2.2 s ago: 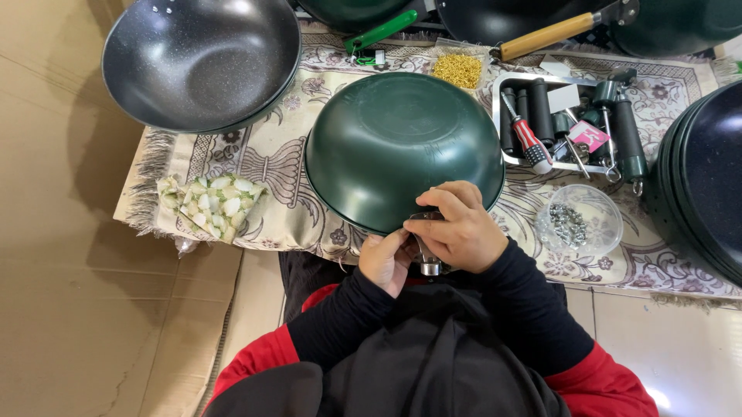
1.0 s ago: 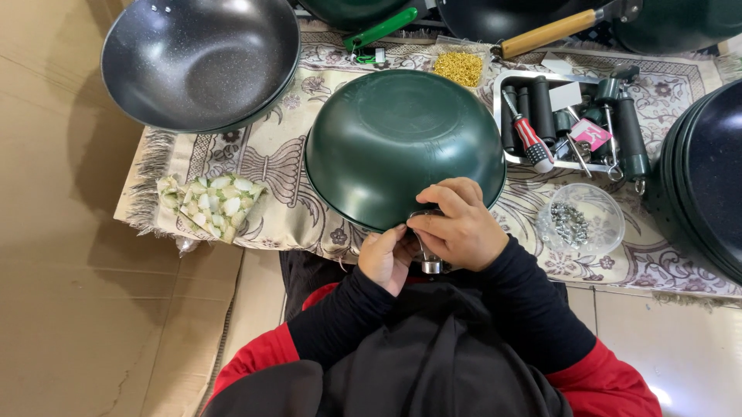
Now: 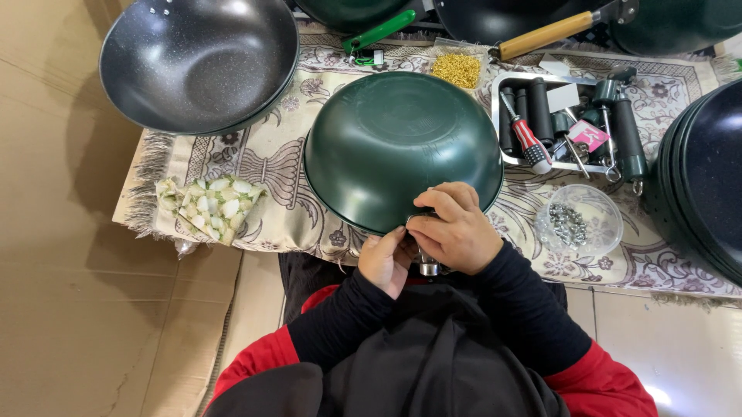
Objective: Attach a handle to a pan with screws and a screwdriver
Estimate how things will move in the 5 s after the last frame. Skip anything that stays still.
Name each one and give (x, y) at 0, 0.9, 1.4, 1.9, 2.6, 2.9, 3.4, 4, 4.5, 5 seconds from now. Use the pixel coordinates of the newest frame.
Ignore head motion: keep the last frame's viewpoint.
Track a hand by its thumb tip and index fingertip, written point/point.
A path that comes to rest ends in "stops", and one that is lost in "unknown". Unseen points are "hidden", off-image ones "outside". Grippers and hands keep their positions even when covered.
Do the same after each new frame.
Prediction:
left hand: (406, 230)/(405, 215) (403, 225)/(405, 220) (401, 224)/(405, 219) (400, 225)/(404, 224) (394, 228)/(399, 222) (393, 228)/(398, 222) (391, 227)/(395, 219) (391, 225)/(394, 218) (393, 222)/(399, 219) (396, 222)/(401, 222)

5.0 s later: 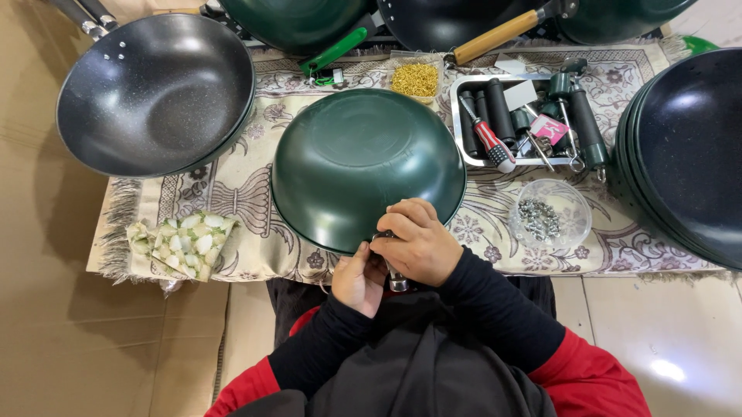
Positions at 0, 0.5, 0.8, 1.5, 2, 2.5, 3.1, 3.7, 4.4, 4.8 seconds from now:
metal handle bracket: (397, 277) (396, 276) (396, 276) (393, 257) (397, 270) (398, 273) (396, 273) (396, 273) (387, 260) (392, 273)
left hand: (367, 241)/(371, 240) (367, 243)/(369, 236) (367, 240)/(370, 234) (370, 240)/(373, 231) (369, 238)/(370, 227) (369, 238)/(370, 227) (369, 236)/(370, 228) (367, 236)/(369, 228) (365, 235)/(357, 217) (363, 235)/(356, 220)
right hand: (371, 244)/(379, 250) (369, 248)/(376, 246) (369, 247)/(377, 245) (387, 234)/(387, 229) (374, 241)/(377, 242) (371, 240)/(377, 243) (371, 243)/(376, 240) (371, 243)/(375, 240) (380, 243)/(383, 240) (369, 240)/(374, 244)

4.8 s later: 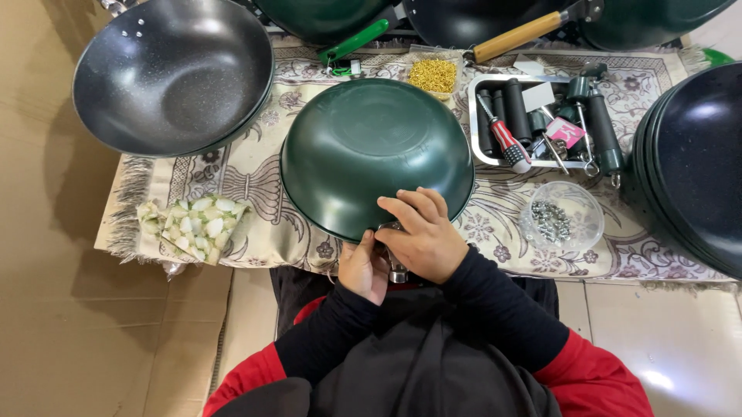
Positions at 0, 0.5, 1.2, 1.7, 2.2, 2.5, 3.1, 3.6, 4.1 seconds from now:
green wok with black interior: (377, 160) (376, 159) (377, 158) (377, 160) (375, 159) (371, 158) (374, 153) (368, 141) (374, 141)
metal handle bracket: (397, 266) (397, 268) (398, 270) (399, 267) (398, 268) (394, 266) (402, 239) (395, 217) (409, 225)
left hand: (369, 228)/(362, 213) (369, 229)/(365, 217) (369, 230)/(367, 218) (372, 235)/(369, 223) (375, 229)/(367, 213) (372, 228)/(364, 213) (384, 229)/(376, 214) (363, 197)/(360, 218) (375, 197)/(379, 210)
right hand: (376, 233)/(381, 236) (377, 233)/(384, 234) (379, 233)/(384, 234) (380, 234)/(381, 236) (376, 237)/(381, 236) (373, 236)/(378, 234) (418, 215)/(416, 212) (407, 197)/(397, 193) (394, 200)/(390, 197)

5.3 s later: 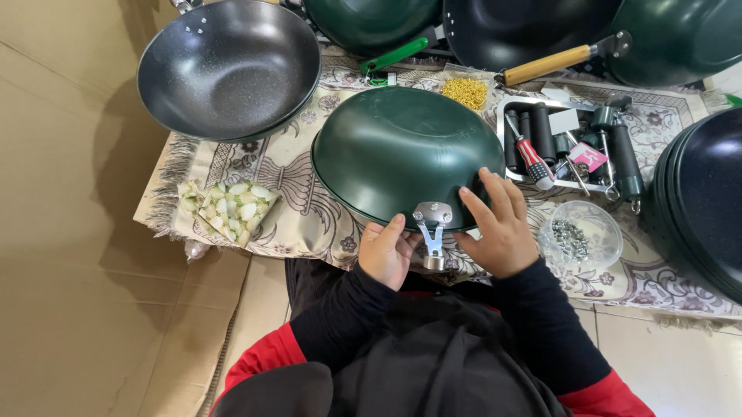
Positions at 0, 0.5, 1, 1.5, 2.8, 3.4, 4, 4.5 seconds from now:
green wok with black interior: (408, 159) (408, 144) (409, 164) (414, 175) (401, 186) (390, 182) (390, 182) (388, 168)
metal handle bracket: (432, 235) (470, 248) (543, 215) (533, 217) (397, 301) (393, 294) (393, 294) (391, 282)
red-handled screwdriver: (527, 154) (527, 154) (527, 154) (527, 154) (527, 154) (518, 164) (547, 163) (435, 202)
left hand: (403, 214)/(400, 217) (447, 215)/(447, 204) (522, 248)/(520, 194) (489, 298)/(500, 251) (333, 260)/(348, 254) (345, 281)/(347, 274) (373, 305)/(374, 296) (389, 268)/(388, 251)
right hand: (456, 220)/(461, 190) (459, 216)/(489, 201) (494, 221)/(513, 210) (486, 230)/(491, 232) (458, 267)/(459, 252) (524, 183)/(532, 179) (567, 185)/(566, 180) (478, 206)/(458, 207)

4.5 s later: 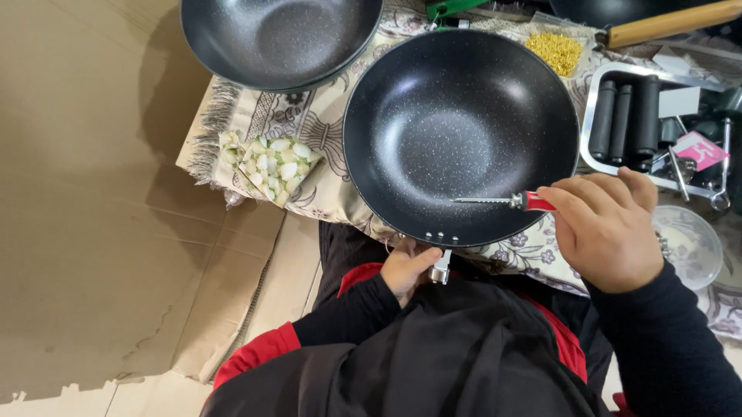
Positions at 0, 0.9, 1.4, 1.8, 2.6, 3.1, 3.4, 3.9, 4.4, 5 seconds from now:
green wok with black interior: (460, 138) (469, 130) (471, 133) (472, 134) (473, 136) (473, 136) stops
metal handle bracket: (442, 266) (440, 274) (444, 279) stops
red-handled screwdriver: (536, 202) (495, 210) (479, 208) (484, 207) (483, 212) (465, 210) (460, 211) (447, 210) (446, 214) (448, 220)
left hand: (440, 249)/(438, 228) (441, 262)/(439, 241) (446, 269)/(442, 248) stops
right hand: (567, 199)/(541, 197) (526, 202)/(509, 218) (516, 199)/(497, 215) (529, 199)/(502, 215) (520, 206)/(504, 222) (497, 210)/(484, 222) (487, 210)/(481, 221) (482, 204)/(478, 217) (474, 208)/(480, 214) (486, 202)/(492, 226)

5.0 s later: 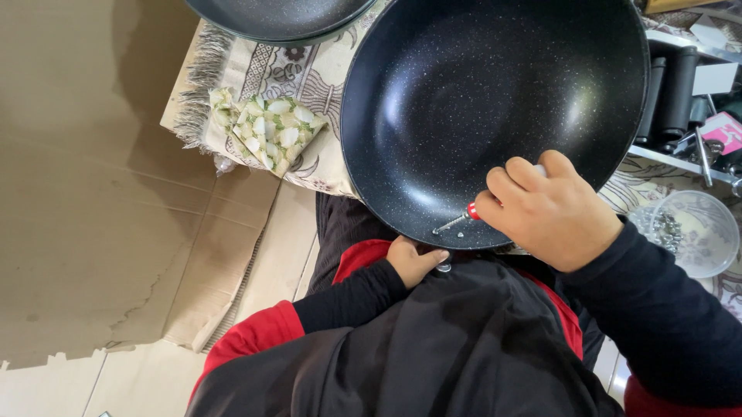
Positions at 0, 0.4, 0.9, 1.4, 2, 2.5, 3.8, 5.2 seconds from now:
green wok with black interior: (494, 107) (491, 108) (490, 106) (492, 106) (489, 109) (489, 111) (478, 109) (493, 106)
right hand: (502, 183)/(506, 210) (501, 193)/(507, 201) (513, 196)/(500, 212) (495, 201)/(503, 207) (498, 202)/(500, 221) (499, 202)/(502, 212) (502, 171)/(501, 187) (492, 210)/(504, 201)

